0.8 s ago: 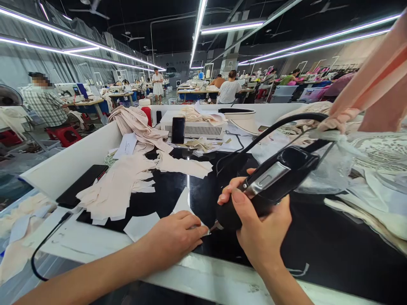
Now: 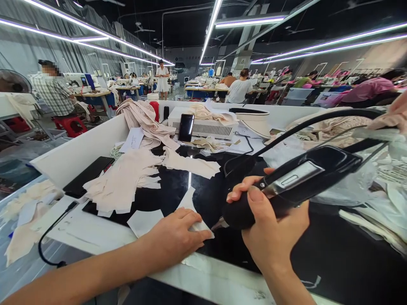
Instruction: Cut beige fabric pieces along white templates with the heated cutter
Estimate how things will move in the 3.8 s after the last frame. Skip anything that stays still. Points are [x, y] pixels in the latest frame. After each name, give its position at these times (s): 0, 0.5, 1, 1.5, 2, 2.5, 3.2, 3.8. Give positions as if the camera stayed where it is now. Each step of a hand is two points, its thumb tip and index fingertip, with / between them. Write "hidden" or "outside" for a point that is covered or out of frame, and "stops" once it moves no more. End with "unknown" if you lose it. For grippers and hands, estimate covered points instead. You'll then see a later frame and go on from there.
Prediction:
black handheld heated cutter: [286, 185] [272, 181] [268, 179] [282, 188] [286, 187] [276, 181] [262, 180] [264, 182]
pale beige fabric piece: [175, 220] [177, 219] [179, 223] [188, 232] [189, 233] [190, 234] [185, 242] [180, 239]
left hand: [201, 240]/[210, 235] [200, 241]/[211, 235] [206, 254]/[211, 239] [197, 244]/[198, 234] [198, 248]/[201, 235] [199, 248]/[203, 235] [196, 220]/[198, 219] [186, 220]/[191, 220]
right hand: [241, 179]/[261, 173] [230, 172]/[252, 169] [225, 172]/[242, 169] [231, 181]/[249, 175] [230, 179]/[252, 174] [222, 172]/[244, 169] [218, 172]/[237, 170] [219, 174]/[238, 172]

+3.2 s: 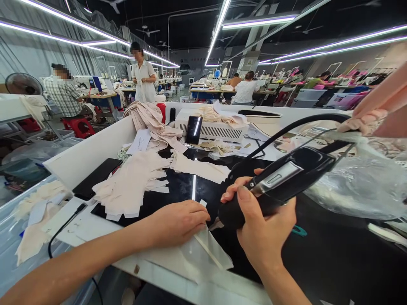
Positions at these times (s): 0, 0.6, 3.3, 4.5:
black handheld heated cutter: [275, 186] [277, 188] [307, 175] [307, 175]
pale beige fabric piece: [194, 250] [188, 246] [190, 246] [199, 170]
left hand: [205, 226]/[206, 226] [194, 226]/[199, 226] [217, 217]/[217, 225] [186, 153]/[182, 153]
right hand: [234, 178]/[253, 176] [235, 180]/[254, 178] [214, 188]/[202, 205] [206, 163]/[207, 163]

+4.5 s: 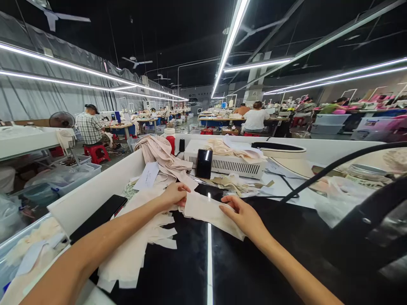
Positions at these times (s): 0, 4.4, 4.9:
left hand: [195, 189]/[191, 189] [166, 297]/[156, 288] outside
right hand: [219, 205]/[221, 204] outside unknown

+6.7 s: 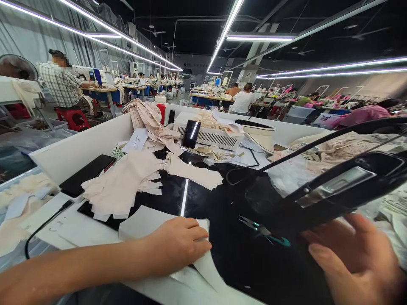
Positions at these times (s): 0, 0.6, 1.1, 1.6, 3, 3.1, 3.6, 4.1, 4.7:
black handheld heated cutter: [331, 195] [287, 185] [283, 183] [277, 181] [279, 183] [279, 183] [278, 183] [279, 183] [275, 184]
pale beige fabric piece: [172, 241] [169, 243] [168, 244] [167, 244] stops
left hand: [197, 245]/[198, 252] [212, 254]/[210, 251] [213, 260]/[213, 255] [212, 259]/[211, 254] [213, 256]/[211, 249] [213, 258]/[211, 248] [214, 258]/[209, 246] [212, 262]/[211, 246] [211, 259]/[212, 246]
right hand: [288, 225]/[330, 202] [247, 178]/[276, 185] [248, 177]/[270, 177] [247, 176]/[265, 172] [245, 181]/[258, 179] [245, 181]/[258, 178] [246, 181]/[258, 179] [245, 181]/[261, 179] [241, 181]/[256, 181]

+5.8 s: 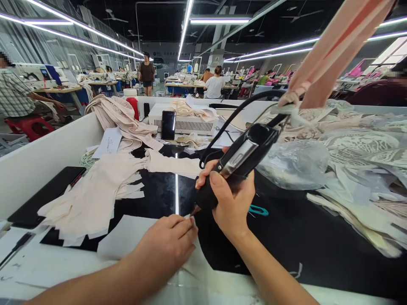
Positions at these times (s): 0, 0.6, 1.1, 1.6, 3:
black handheld heated cutter: [235, 165] [269, 187] [266, 185] [259, 186] [268, 185]
pale beige fabric piece: [153, 244] [151, 221] [142, 222] [142, 222] [150, 218]
left hand: [194, 240]/[195, 231] [168, 217]/[176, 211] [194, 248]/[191, 235] [193, 250]/[191, 235] [195, 243]/[191, 231]
right hand: [203, 167]/[220, 165] [232, 183]/[246, 180] [226, 184]/[241, 179] [220, 185]/[238, 182] [228, 188]/[243, 174]

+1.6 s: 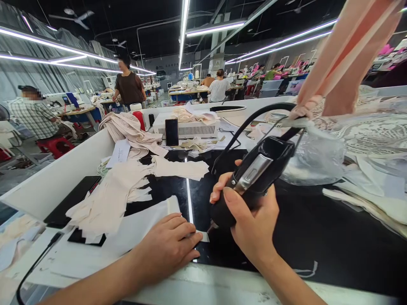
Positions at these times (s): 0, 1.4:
black handheld heated cutter: [251, 180] [262, 179]
pale beige fabric piece: [153, 225] [161, 222]
right hand: [216, 182]/[233, 178] [225, 184]/[241, 171]

